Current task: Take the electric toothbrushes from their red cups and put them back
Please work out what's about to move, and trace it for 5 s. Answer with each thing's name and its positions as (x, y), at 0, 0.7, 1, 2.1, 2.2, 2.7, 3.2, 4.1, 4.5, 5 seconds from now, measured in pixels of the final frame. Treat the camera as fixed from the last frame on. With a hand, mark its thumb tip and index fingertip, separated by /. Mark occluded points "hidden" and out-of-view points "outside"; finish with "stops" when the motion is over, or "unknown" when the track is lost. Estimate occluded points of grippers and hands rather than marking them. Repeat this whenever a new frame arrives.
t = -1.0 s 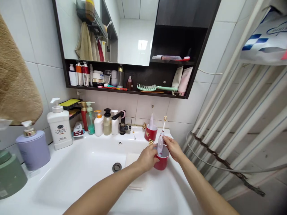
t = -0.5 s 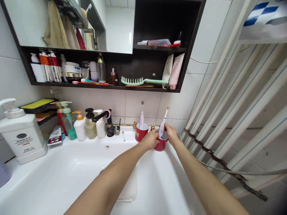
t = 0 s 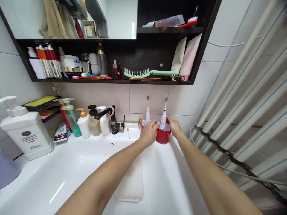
red cup with gold ornament: (145, 126) (134, 181) (131, 190) (120, 176) stops
pink and blue electric toothbrush: (148, 116) (132, 155) (130, 162) (128, 187) (129, 181) (130, 188) (131, 184) (131, 194) (127, 189) (124, 181)
toothbrush head: (148, 102) (130, 129) (128, 136) (142, 141) (143, 141) (143, 142) (144, 142) (145, 141) (146, 136) (130, 132)
left hand: (155, 132)/(159, 126) (130, 182)/(135, 178) (126, 191)/(133, 186) (125, 175)/(132, 190) (127, 177)/(130, 188) (127, 177)/(133, 189) (129, 178)/(133, 189) (127, 176)/(136, 190) (123, 170)/(132, 187) (115, 162)/(128, 173)
right hand: (169, 117)/(165, 118) (129, 155)/(129, 152) (127, 162)/(125, 159) (139, 151)/(136, 150) (139, 151)/(136, 150) (139, 151)/(138, 152) (140, 151)/(138, 152) (141, 150)/(140, 151) (143, 142)/(143, 142) (131, 135)/(132, 136)

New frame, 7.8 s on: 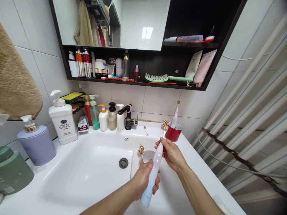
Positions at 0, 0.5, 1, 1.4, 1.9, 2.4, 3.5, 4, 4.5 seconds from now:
red cup with gold ornament: (148, 158) (148, 158) (148, 158) (148, 158) (153, 168) (161, 131) (158, 130) stops
pink and blue electric toothbrush: (152, 174) (152, 169) (152, 173) (152, 158) (153, 153) (162, 118) (160, 117) stops
toothbrush head: (165, 132) (166, 132) (165, 131) (165, 123) (156, 127) (165, 103) (163, 103) stops
left hand: (150, 157)/(158, 172) (153, 159)/(156, 170) (150, 156)/(158, 170) (149, 154)/(152, 156) (149, 170)/(154, 168) (161, 132)/(163, 132) (177, 122)/(160, 100) (149, 107)/(164, 129) (157, 158)/(153, 167)
right hand: (161, 138)/(160, 142) (160, 138)/(161, 144) (162, 137)/(160, 144) (160, 137)/(156, 135) (154, 140)/(151, 141) (163, 117)/(160, 117) (180, 125)/(195, 105) (211, 119)/(190, 136) (171, 133)/(171, 137)

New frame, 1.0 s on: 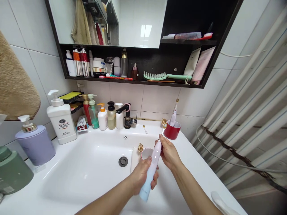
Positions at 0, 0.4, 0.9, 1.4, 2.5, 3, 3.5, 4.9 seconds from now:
red cup with gold ornament: (172, 130) (172, 130) (172, 130) (172, 130) (172, 130) (173, 130) (175, 130) (146, 166)
red cup with gold ornament: (147, 155) (147, 155) (152, 165) (160, 129) (157, 128) stops
Hello Kitty electric toothbrush: (173, 118) (173, 118) (173, 118) (173, 118) (173, 118) (173, 118) (173, 118) (149, 143)
pink and blue electric toothbrush: (151, 170) (151, 156) (152, 151) (161, 116) (159, 115) stops
toothbrush head: (164, 129) (164, 121) (155, 125) (164, 101) (162, 101) stops
toothbrush head with yellow bristles: (177, 103) (177, 103) (177, 103) (177, 103) (177, 103) (177, 103) (177, 103) (150, 115)
left hand: (149, 154)/(157, 168) (148, 152)/(151, 154) (148, 168)/(153, 166) (160, 130)/(162, 130) (175, 120)/(158, 98) (146, 104)/(162, 126) (155, 155)/(152, 164) (157, 155)/(155, 149)
right hand: (160, 135)/(159, 142) (158, 135)/(155, 133) (153, 139)/(150, 139) (162, 116)/(159, 115) (178, 122)/(193, 103) (208, 116)/(187, 132) (170, 131)/(170, 135) (149, 172)/(150, 164)

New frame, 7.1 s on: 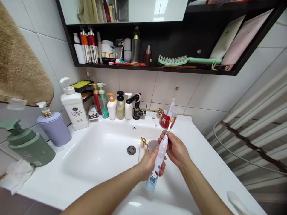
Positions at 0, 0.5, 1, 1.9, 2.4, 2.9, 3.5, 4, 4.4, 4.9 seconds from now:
Hello Kitty electric toothbrush: (158, 162) (160, 164) (160, 166) (152, 158) (150, 154) (153, 160) (162, 167) (160, 165) (159, 167) (157, 159)
toothbrush head: (154, 121) (154, 121) (154, 121) (154, 121) (154, 121) (160, 126) (176, 127) (175, 124) stops
toothbrush head with yellow bristles: (170, 124) (172, 125) (173, 125) (171, 121) (153, 119) (150, 121) stops
left hand: (156, 144)/(165, 159) (158, 146)/(165, 161) (160, 148)/(167, 162) (149, 139)/(158, 151) (147, 136)/(156, 148) (153, 141)/(162, 154) (160, 148)/(168, 163) (158, 146)/(167, 161) (156, 144)/(167, 162) (159, 145)/(164, 158)
right hand: (167, 132)/(164, 133) (169, 132)/(166, 133) (170, 132)/(167, 133) (167, 127)/(166, 127) (150, 119)/(152, 119) (158, 124)/(157, 125) (173, 131)/(173, 133) (171, 130)/(169, 134) (169, 130)/(166, 135) (169, 130)/(165, 135)

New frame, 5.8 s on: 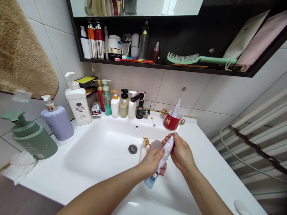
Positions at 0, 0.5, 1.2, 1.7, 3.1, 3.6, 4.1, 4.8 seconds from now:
red cup with gold ornament: (156, 146) (156, 146) (165, 162) (187, 158) (195, 128) stops
Hello Kitty electric toothbrush: (162, 161) (169, 161) (166, 136) (187, 137) (196, 113) stops
toothbrush head: (180, 125) (189, 123) (177, 110) (196, 111) (203, 95) stops
crumpled white tissue: (243, 208) (243, 208) (243, 208) hidden outside outside outside outside
left hand: (164, 147)/(168, 160) (166, 150)/(172, 165) (162, 162)/(163, 156) (182, 160)/(183, 159) (165, 160)/(166, 152) (147, 165)/(150, 160) (149, 165)/(151, 162) (150, 151)/(152, 147)
right hand: (174, 132)/(171, 136) (182, 130)/(177, 134) (166, 136)/(164, 132) (187, 140)/(183, 136) outside unknown

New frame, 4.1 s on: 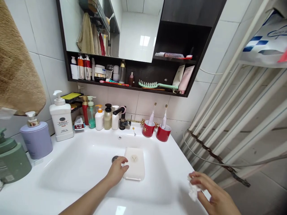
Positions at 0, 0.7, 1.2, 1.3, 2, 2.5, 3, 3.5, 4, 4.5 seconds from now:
red cup with gold ornament: (148, 129) (146, 127) (138, 153) (138, 155) (138, 153) (135, 146) stops
pink and blue electric toothbrush: (151, 118) (151, 117) (139, 140) (136, 139) (127, 144) (131, 168) (137, 164) (138, 166) (138, 166) (139, 169)
toothbrush head: (155, 106) (155, 106) (138, 122) (134, 125) (122, 116) (140, 131) (151, 132) (152, 132) stops
crumpled white tissue: (194, 189) (198, 191) (201, 193) stops
left hand: (127, 166)/(129, 164) (129, 155)/(130, 152) (133, 144)/(133, 138) (136, 142)/(135, 137) (127, 134)/(126, 130) (136, 149)/(138, 149) (137, 148)/(143, 159) (139, 150)/(145, 162) stops
right hand: (199, 195)/(192, 192) (147, 127)/(148, 126) (142, 152)/(142, 153) (140, 155)/(140, 158) (139, 157)/(141, 160) (138, 141)/(135, 141) (147, 138)/(145, 140) (149, 138)/(146, 140) stops

